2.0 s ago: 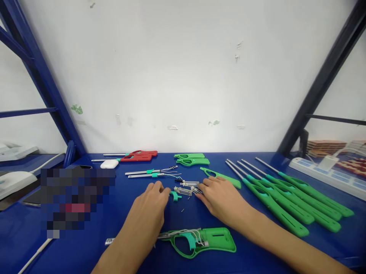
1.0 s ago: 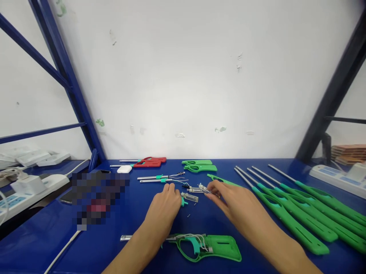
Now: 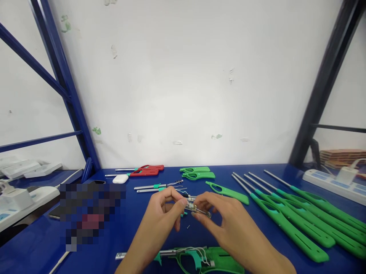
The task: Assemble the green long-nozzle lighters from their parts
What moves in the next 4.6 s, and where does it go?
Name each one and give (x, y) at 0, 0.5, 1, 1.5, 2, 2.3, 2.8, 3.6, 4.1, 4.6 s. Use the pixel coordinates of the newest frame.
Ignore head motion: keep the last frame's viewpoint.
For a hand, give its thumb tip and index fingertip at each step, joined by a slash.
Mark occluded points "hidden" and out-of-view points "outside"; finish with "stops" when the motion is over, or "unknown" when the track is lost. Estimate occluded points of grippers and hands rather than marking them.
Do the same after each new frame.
clear lighter fuel tank: (197, 209) (198, 209) (197, 206) (197, 205) (196, 207) (193, 207) (191, 207) (220, 237) (216, 244) (209, 270)
green lighter body with long metal nozzle: (199, 258) (199, 258) (199, 258) (199, 258) (199, 258) (199, 258) (199, 258) (210, 257) (201, 256) (196, 255)
left hand: (190, 197)/(183, 208) (191, 201)/(184, 212) (193, 201)/(186, 212) (192, 204)/(185, 215) (191, 204)/(185, 216) (194, 202)/(187, 215) (195, 202)/(188, 214) (199, 243)/(205, 254) (193, 224)/(195, 236) (183, 217)/(186, 227)
right hand: (195, 213)/(193, 213) (197, 212)/(193, 212) (198, 210)/(189, 208) (199, 207)/(190, 203) (199, 208)/(184, 203) (206, 207)/(188, 206) (206, 208)/(189, 206) (222, 241)/(210, 232) (219, 246)/(209, 238) outside/(199, 259)

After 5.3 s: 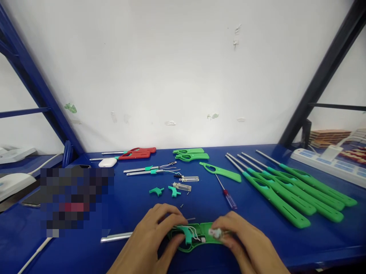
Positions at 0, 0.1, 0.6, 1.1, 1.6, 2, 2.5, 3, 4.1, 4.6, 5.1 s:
clear lighter fuel tank: (219, 233) (223, 225) (215, 246) (215, 248) (215, 249) (215, 249) (214, 255) (214, 256) (213, 226) (213, 225) (213, 229)
green lighter body with long metal nozzle: (191, 234) (192, 235) (193, 235) (191, 235) (190, 235) (191, 235) (191, 235) (191, 237) (196, 237) stops
left hand: (177, 232)/(189, 223) (181, 236)/(194, 231) (183, 239)/(194, 237) (159, 229)/(169, 230) (160, 227)/(164, 241) (170, 222)/(178, 219) (185, 214)/(186, 229) (185, 212)/(189, 222) (188, 223)/(199, 230) (189, 223)/(199, 229) (190, 227)/(200, 232)
right hand: (222, 234)/(212, 232) (220, 233)/(213, 221) (216, 235)/(209, 246) (215, 238)/(206, 247) (214, 239)/(206, 248) (215, 239)/(205, 244) (216, 243)/(192, 230) (217, 246)/(191, 232) (215, 223)/(211, 234) (212, 225)/(208, 232) (211, 227)/(208, 235)

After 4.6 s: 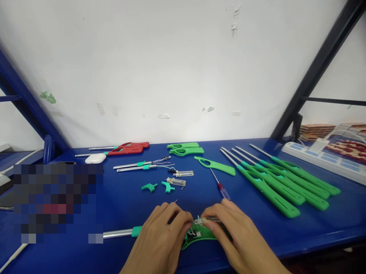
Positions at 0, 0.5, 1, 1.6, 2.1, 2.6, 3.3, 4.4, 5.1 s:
left hand: (182, 219)/(193, 224) (184, 223)/(194, 228) (179, 229)/(195, 232) (182, 220)/(193, 230) (184, 221)/(193, 230) (183, 224)/(195, 226) (183, 230)/(193, 223) (179, 234)/(188, 228) (181, 233)/(189, 226)
right hand: (207, 220)/(202, 227) (205, 222)/(202, 230) (204, 224)/(204, 232) (209, 224)/(203, 229) (208, 225)/(204, 234) (210, 224)/(202, 229) (210, 217)/(197, 218) (207, 218)/(203, 220) (207, 217)/(198, 219)

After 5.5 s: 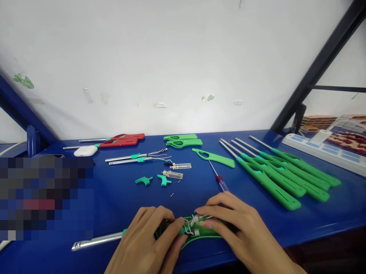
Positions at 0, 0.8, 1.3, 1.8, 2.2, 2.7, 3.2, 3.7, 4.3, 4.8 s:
green lighter body with long metal nozzle: (185, 228) (186, 229) (187, 230) (186, 229) (187, 229) (183, 231) (178, 234) (174, 236) (178, 236) (180, 234)
green lighter cover half-shell: (214, 158) (214, 158) (214, 158) (214, 158) (214, 158) (214, 156) (210, 188) (181, 232) (185, 232) (188, 230)
left hand: (177, 230)/(186, 224) (173, 228)/(191, 223) (173, 229)/(190, 224) (171, 229)/(191, 229) (177, 229)/(189, 217) unknown
right hand: (203, 217)/(194, 215) (203, 221)/(190, 216) (206, 220)/(189, 222) (206, 220)/(191, 221) (219, 184)/(208, 177) (221, 161)/(213, 155) (231, 190)/(212, 175) (211, 241)/(189, 217) (203, 235)/(188, 219) (209, 231)/(188, 219)

